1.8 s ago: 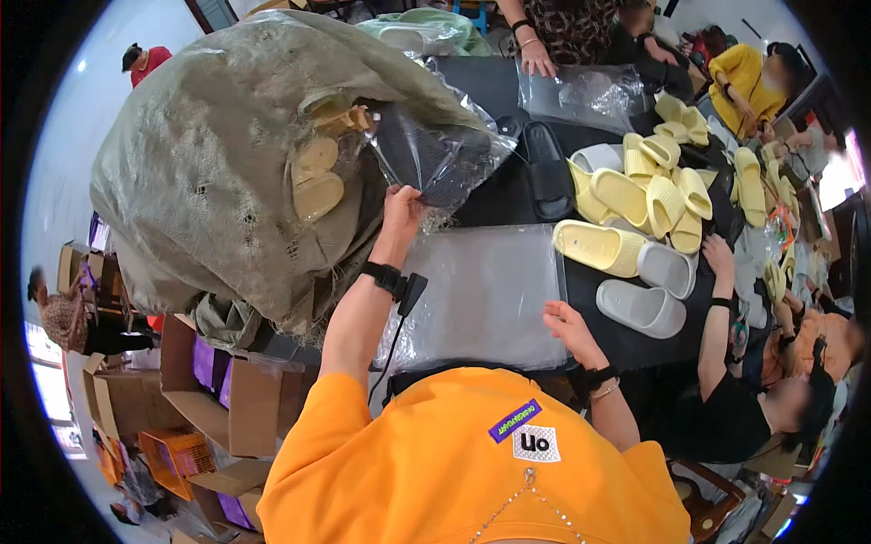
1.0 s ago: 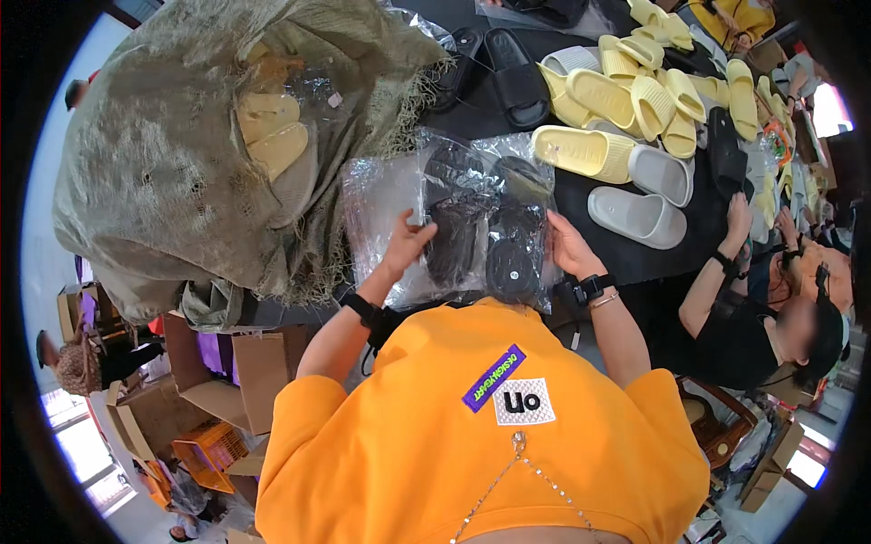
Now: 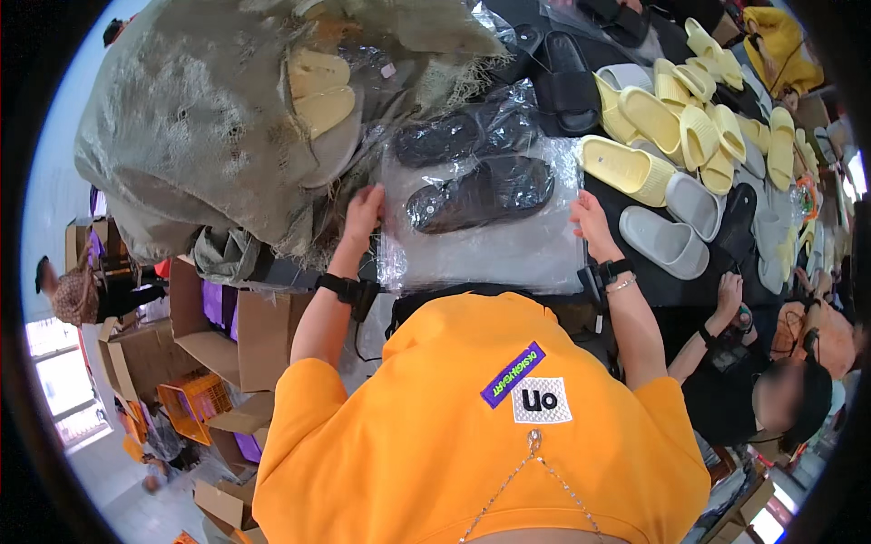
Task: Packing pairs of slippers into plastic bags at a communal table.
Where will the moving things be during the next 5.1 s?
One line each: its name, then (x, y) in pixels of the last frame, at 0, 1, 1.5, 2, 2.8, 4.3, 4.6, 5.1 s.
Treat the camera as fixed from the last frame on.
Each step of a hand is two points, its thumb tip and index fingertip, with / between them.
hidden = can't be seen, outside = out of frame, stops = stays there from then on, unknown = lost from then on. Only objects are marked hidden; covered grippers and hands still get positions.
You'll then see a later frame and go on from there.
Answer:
pair of black slippers: (474, 166) (494, 210) (424, 205) (364, 122) (426, 162) (485, 193) (540, 211) (743, 113)
clear plastic bag: (476, 174) (488, 205) (501, 208) (493, 208) (494, 212) (481, 201) stops
left hand: (382, 191)/(383, 192) (496, 223)/(501, 202) (403, 216)/(408, 196) (330, 134)/(327, 100) (418, 154)/(413, 142) (445, 204)/(458, 182) (485, 223)/(504, 198) (453, 206)/(455, 191)
right hand: (570, 203)/(577, 193) (568, 239)/(567, 247) (587, 247)/(581, 255) (580, 260)/(584, 241) (558, 271)/(557, 253) (560, 242)/(574, 208) (565, 237)/(570, 191) (716, 161)/(743, 170)

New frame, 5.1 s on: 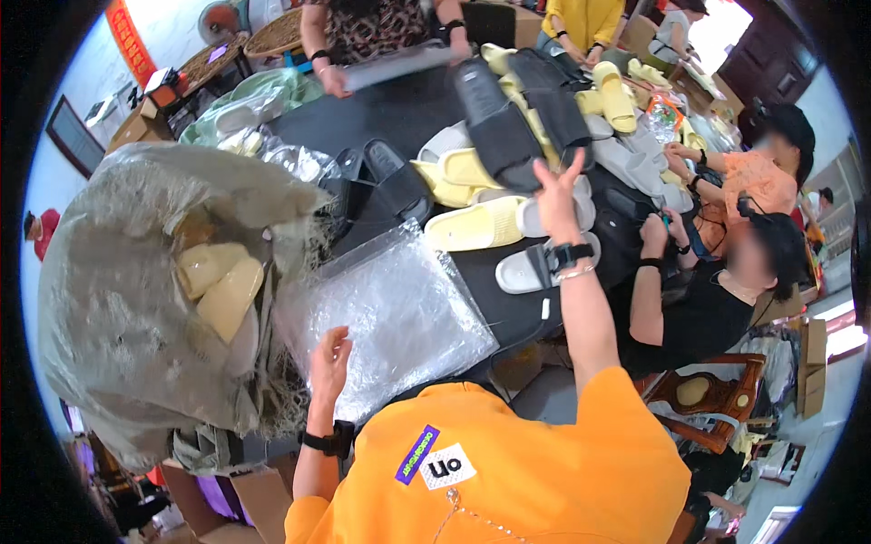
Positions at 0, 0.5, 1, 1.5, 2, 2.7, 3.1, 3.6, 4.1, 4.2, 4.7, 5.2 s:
pair of black slippers: (524, 116) (472, 129) stops
pair of yellow slippers: (220, 286) (220, 286) (221, 282) (235, 287) (333, 319) (353, 298) (359, 299) (359, 313) (366, 307) (367, 308) (361, 336) (301, 343)
clear plastic bag: (220, 283) (220, 283) (219, 283) (232, 289) (342, 328) (359, 304) (361, 306) (373, 315) (387, 311) (388, 312) (390, 320) (401, 310)
left hand: (348, 342)/(344, 329) (274, 324)/(266, 313) (193, 294)/(199, 310) (202, 297)/(204, 295) (388, 372)/(393, 359) (289, 313)/(261, 306) (293, 322)/(276, 313) (349, 366)/(352, 356) (376, 311)/(377, 292) (373, 316)/(373, 298) (359, 341)/(364, 328) (285, 351)/(284, 340)
right hand: (536, 169)/(569, 153) (451, 311)/(443, 295) (453, 329)/(446, 314) (445, 341)/(437, 327) (433, 347)/(428, 332) (432, 280)/(446, 260) (432, 318)/(432, 296) (456, 306)/(452, 290) (460, 311)/(454, 293) (467, 311)/(461, 293) (480, 306)/(477, 297) (501, 305)/(497, 297)

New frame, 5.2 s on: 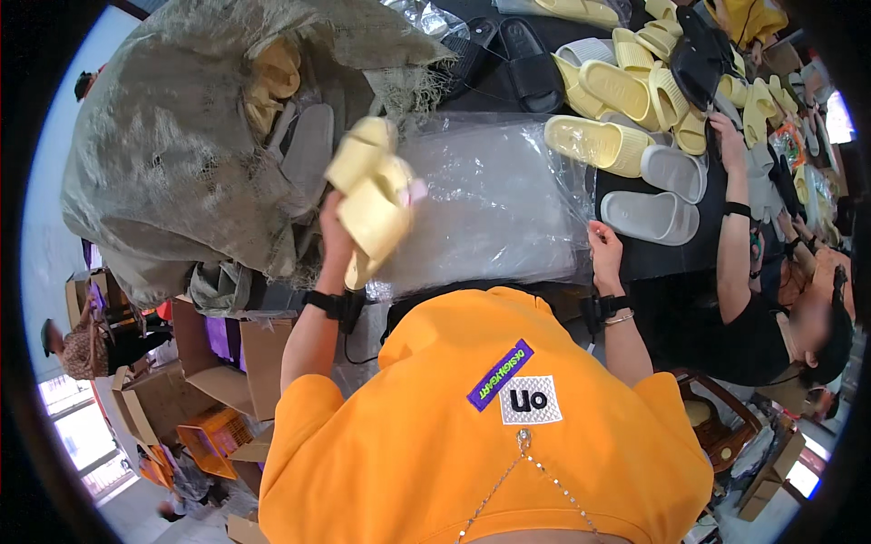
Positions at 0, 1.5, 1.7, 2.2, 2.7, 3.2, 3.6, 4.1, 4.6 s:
pair of yellow slippers: (372, 194) (447, 210) (433, 222) (455, 209) (472, 161) (483, 207) (392, 201) (457, 187) (471, 207)
clear plastic bag: (490, 194) (485, 201) (478, 203) (482, 204) (486, 206) (478, 204) (479, 203) (475, 201) (472, 203)
left hand: (350, 199)/(352, 186) (440, 218)/(445, 206) (430, 233)/(432, 220) (449, 209)/(445, 199) (471, 162)/(471, 152) (482, 216)/(488, 198) (383, 213)/(382, 196) (450, 198)/(456, 183) (465, 218)/(468, 210)
right hand: (589, 233)/(589, 223) (533, 168)/(532, 170) (541, 149)/(542, 152) (539, 259)/(551, 240) (542, 262)/(543, 255) (541, 240)/(542, 227) (545, 245)/(544, 227) stops

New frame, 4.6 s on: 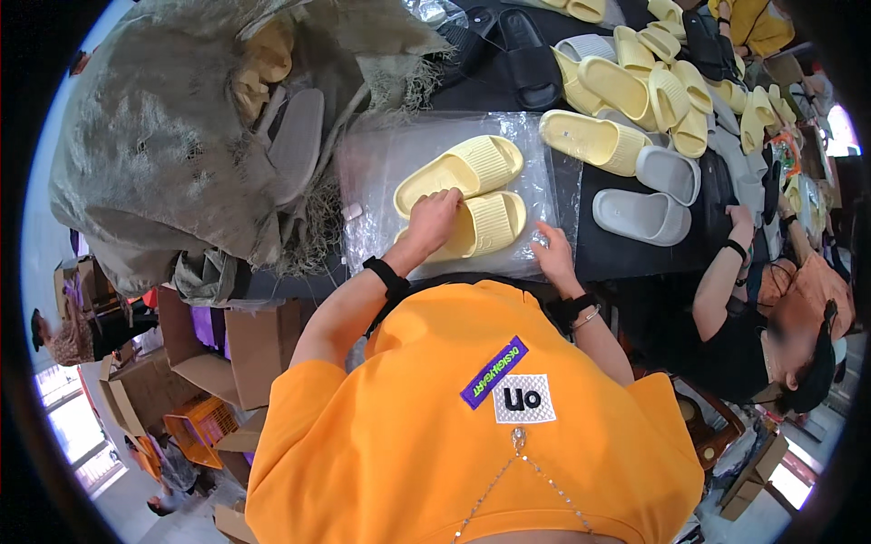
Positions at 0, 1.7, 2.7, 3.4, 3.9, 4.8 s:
pair of yellow slippers: (461, 199) (496, 194) (673, 88) stops
clear plastic bag: (463, 194) (478, 182) (462, 193) (443, 197) (448, 195) (454, 196)
left hand: (455, 209)/(458, 202) (491, 209)/(503, 188) (394, 202)/(381, 176) (362, 202)/(327, 185) (364, 210)/(343, 189) (374, 232)/(362, 212)
right hand: (535, 243)/(540, 223) (558, 216)/(551, 187) (580, 211)/(587, 195) (533, 201)/(538, 180) (537, 205)/(549, 183) (545, 226)/(553, 194)

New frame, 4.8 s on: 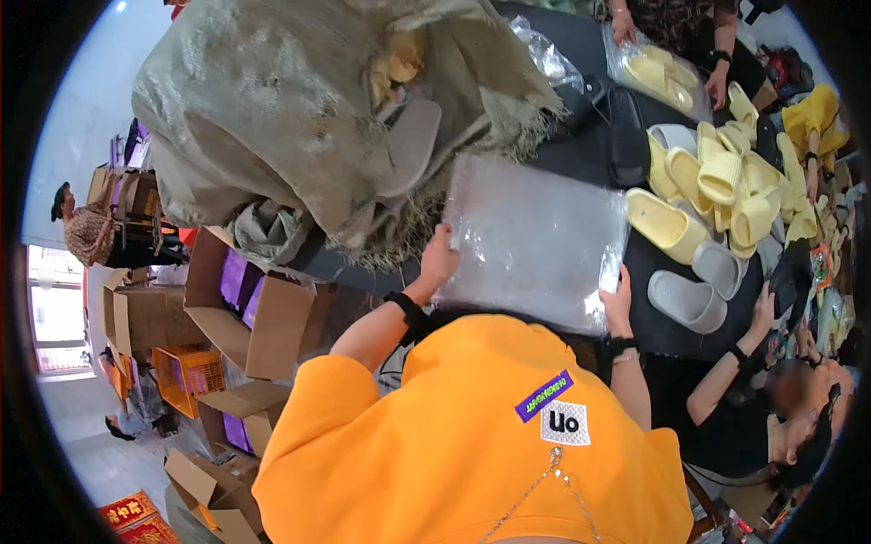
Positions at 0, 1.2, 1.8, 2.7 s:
bagged pair of dark slippers: hidden (304, 142) (312, 134) (526, 193)
left hand: (453, 251)/(448, 230) (264, 145)/(250, 115) (300, 98)/(299, 83) (461, 121)/(458, 121)
right hand: (602, 292)/(617, 265) (599, 294)/(618, 273) (610, 284)/(634, 262) (595, 236)/(591, 217)

